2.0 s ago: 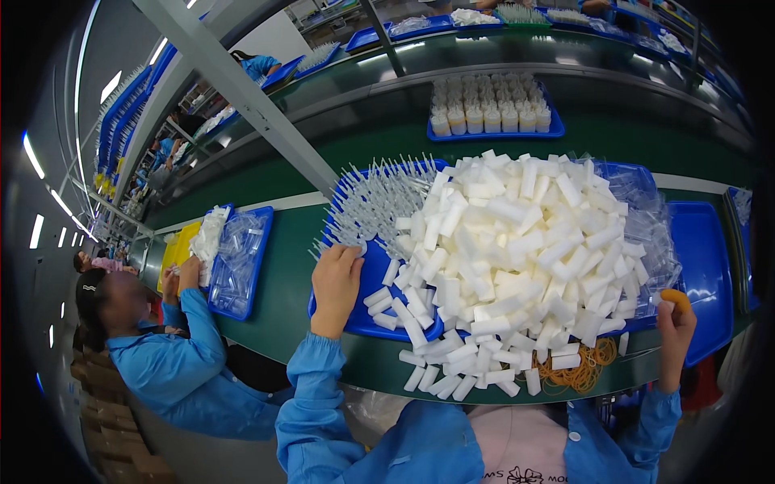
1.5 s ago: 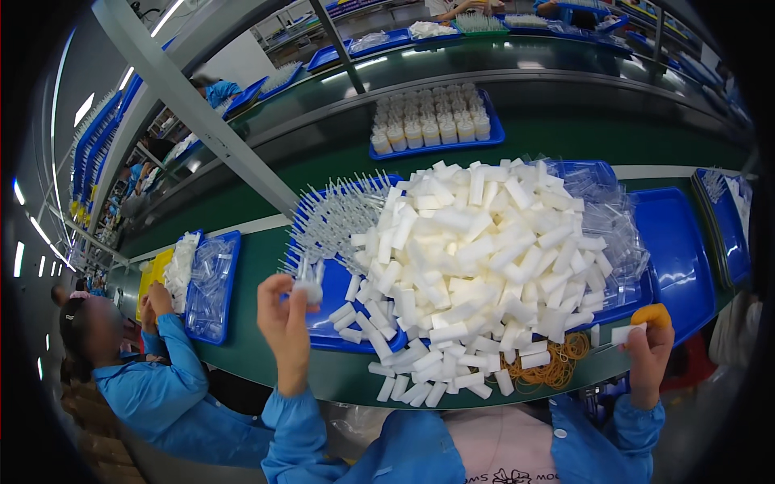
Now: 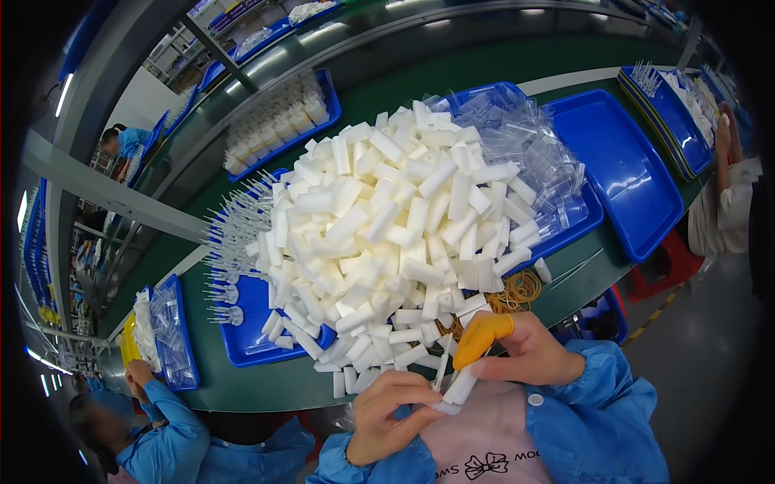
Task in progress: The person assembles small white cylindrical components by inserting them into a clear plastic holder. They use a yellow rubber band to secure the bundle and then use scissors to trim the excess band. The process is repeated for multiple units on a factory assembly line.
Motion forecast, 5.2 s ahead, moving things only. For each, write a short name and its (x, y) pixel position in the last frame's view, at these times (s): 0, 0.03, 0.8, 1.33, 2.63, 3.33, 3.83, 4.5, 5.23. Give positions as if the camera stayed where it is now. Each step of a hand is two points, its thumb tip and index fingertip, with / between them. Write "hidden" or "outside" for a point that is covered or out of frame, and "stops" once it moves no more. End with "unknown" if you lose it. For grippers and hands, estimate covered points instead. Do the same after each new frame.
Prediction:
clear pronged plastic holder: (443, 385) (441, 385) (436, 379) (448, 378) (422, 377) (437, 373) (418, 361) (446, 379) (451, 376)
white foam piece: hidden hidden (495, 298) (476, 312) (434, 375) hidden hidden hidden hidden
white foam piece: hidden hidden hidden hidden (468, 301) (449, 367) hidden hidden hidden
left hand: (441, 408)/(436, 390) (438, 408)/(430, 390) (426, 412)/(423, 402) (439, 404)/(441, 401) (411, 401)/(414, 393) (428, 402)/(439, 392) (415, 389)/(409, 379) (424, 416)/(434, 406) (434, 422)/(453, 410)
right hand: (475, 371)/(462, 351) (473, 366)/(462, 342) (500, 289)/(496, 259) (480, 299)/(471, 281) (483, 287)/(471, 273) (459, 355)/(442, 339) (407, 305)/(409, 267) (471, 295)/(452, 290) (467, 309)/(461, 296)

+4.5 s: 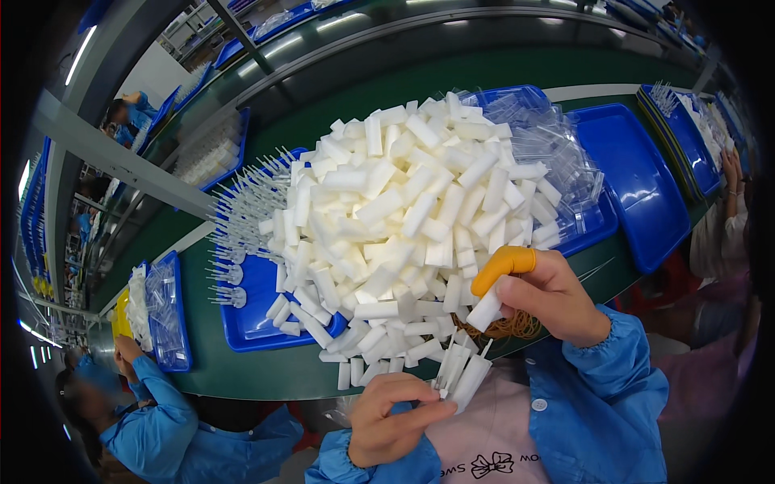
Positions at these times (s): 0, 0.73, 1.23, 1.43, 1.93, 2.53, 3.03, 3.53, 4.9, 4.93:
clear pronged plastic holder: (460, 376) (466, 374) (462, 388) (456, 391) (378, 371) (380, 400) (407, 397) (427, 396) stops
white foam piece: (487, 307) (490, 320) (472, 388) (462, 399) hidden hidden hidden hidden hidden hidden
white foam piece: hidden hidden hidden hidden hidden (416, 334) (419, 349) (435, 391) hidden hidden
left hand: (434, 413)/(449, 403) (445, 420)/(468, 408) (453, 420)/(466, 414) (451, 417)/(434, 402) (369, 395)/(357, 387) (365, 416)/(355, 412) (393, 424)/(392, 418) (408, 433)/(424, 425) (434, 435)/(391, 363) (435, 435)/(389, 361)
right hand: (497, 292)/(477, 286) (492, 306)/(485, 293) (479, 383)/(474, 360) (474, 396)/(471, 370) (411, 340)/(406, 316) (440, 334)/(432, 323) (443, 347)/(430, 340) (457, 375)/(448, 359) (464, 421)/(455, 363) (462, 424)/(453, 363)

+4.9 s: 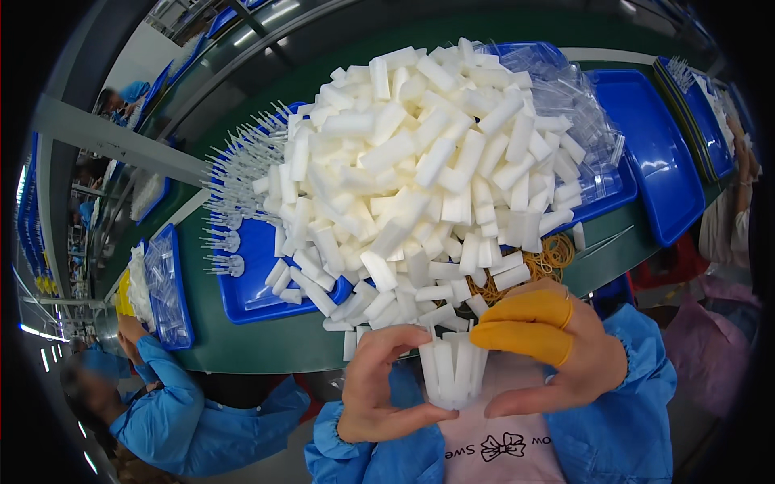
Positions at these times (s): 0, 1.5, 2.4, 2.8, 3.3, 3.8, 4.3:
clear pronged plastic holder: (453, 370) (448, 337) (454, 332) (468, 344) (500, 328) (506, 340) (493, 342)
clear plastic sleeve: hidden hidden hidden (624, 176) (587, 314) (557, 335) (542, 332)
left hand: (454, 415)/(405, 332) (430, 348)/(452, 299) (422, 335)/(450, 293) (447, 353)/(455, 299) (501, 359)/(491, 296) (511, 369)/(497, 320) (508, 377)/(487, 332)
right hand: (488, 404)/(482, 334) (590, 253)/(603, 238) (602, 188)/(614, 182) (642, 195)/(642, 172) (605, 324)/(599, 290) (574, 335)/(581, 311) (559, 323)/(565, 305)

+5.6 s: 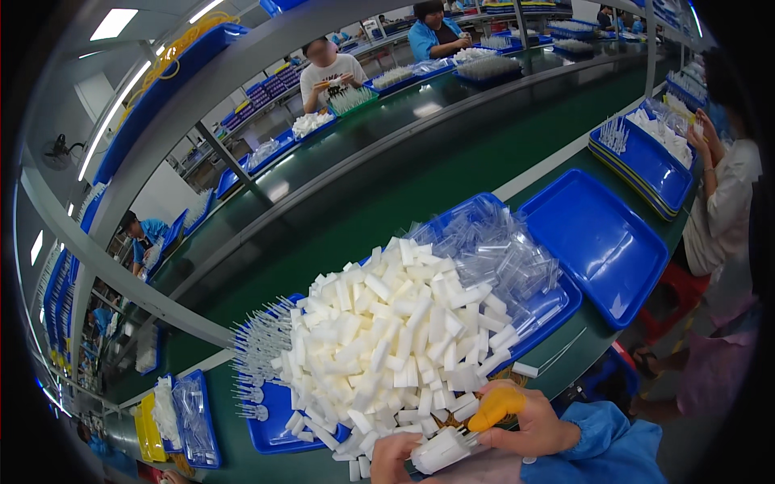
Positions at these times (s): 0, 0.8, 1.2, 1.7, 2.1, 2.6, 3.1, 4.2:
clear pronged plastic holder: (442, 450) hidden hidden hidden hidden hidden (264, 477) (330, 469)
white foam piece: hidden hidden hidden hidden hidden (385, 226) (453, 279) (514, 398)
left hand: (436, 466)/(418, 442) (345, 459)/(317, 439) (259, 459)/(252, 441) (262, 460)/(255, 442) (259, 464)/(252, 447) (263, 461)/(255, 445) outside/(251, 470) outside/(290, 457)
right hand: (477, 440)/(477, 423) (422, 215)/(410, 202) (387, 229)/(392, 242) (402, 217)/(408, 221) (380, 252)/(376, 250) (383, 227)/(380, 221) (464, 282)/(455, 259) (539, 363)/(542, 352)

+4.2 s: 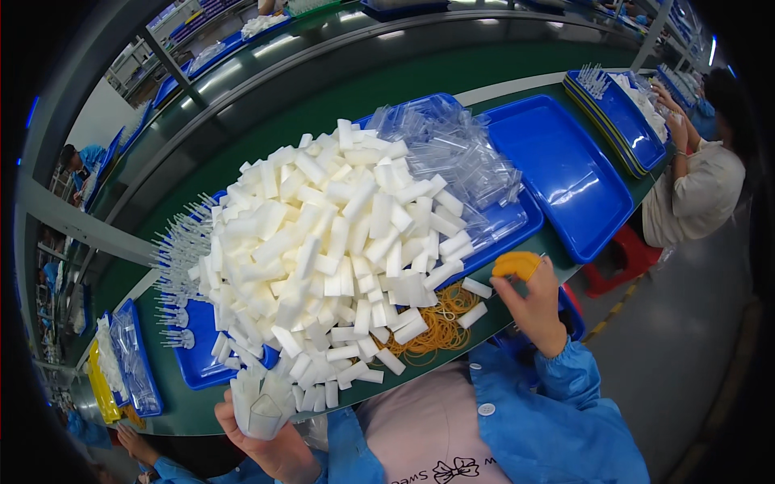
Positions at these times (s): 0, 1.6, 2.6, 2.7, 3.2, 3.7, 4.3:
clear pronged plastic holder: (262, 403) (435, 358) (432, 361) (418, 358) (415, 362) (412, 373) (410, 363)
clear plastic sleeve: hidden (503, 313) (467, 352) (465, 347) (459, 352) (425, 379) hidden
left hand: (242, 439)/(217, 390) (427, 399)/(403, 347) (432, 397)/(418, 364) (424, 391)/(400, 356) (406, 400)/(384, 358) (406, 411)/(384, 375) (386, 392)/(400, 359)
right hand: (498, 282)/(502, 270) (519, 306)/(524, 266) (482, 352)/(488, 312) (482, 353)/(488, 316) (475, 355)/(478, 326) (442, 391)/(445, 353) (410, 392)/(421, 332)

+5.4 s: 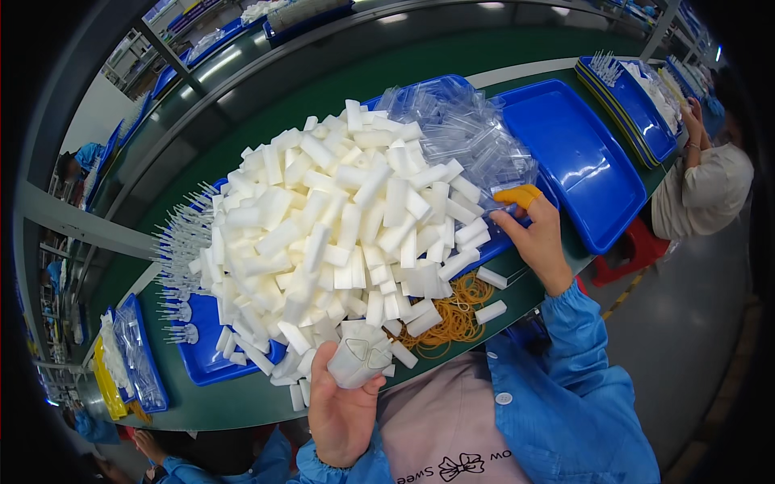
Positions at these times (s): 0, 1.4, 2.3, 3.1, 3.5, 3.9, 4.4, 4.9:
clear pronged plastic holder: (360, 357) (415, 368) (412, 374) (424, 372) (416, 365) (418, 367) (432, 366) (432, 365)
clear plastic sleeve: (499, 201) (457, 334) (439, 363) (434, 377) hidden hidden hidden hidden
clear plastic sleeve: hidden hidden hidden hidden hidden hidden (497, 304) (468, 328)
left hand: (315, 379)/(328, 342) (429, 407)/(384, 367) (423, 400)/(392, 368) (418, 407)/(390, 376) (408, 400)/(377, 368) (406, 402)/(375, 367) (419, 404)/(390, 370) (429, 402)/(396, 371)
right hand: (499, 216)/(505, 196) (475, 322)/(472, 294) (458, 357)/(461, 321) (456, 376)/(461, 351) (478, 320)/(475, 294) (499, 216)/(508, 199) (522, 295)/(509, 268) (488, 327)/(475, 288)

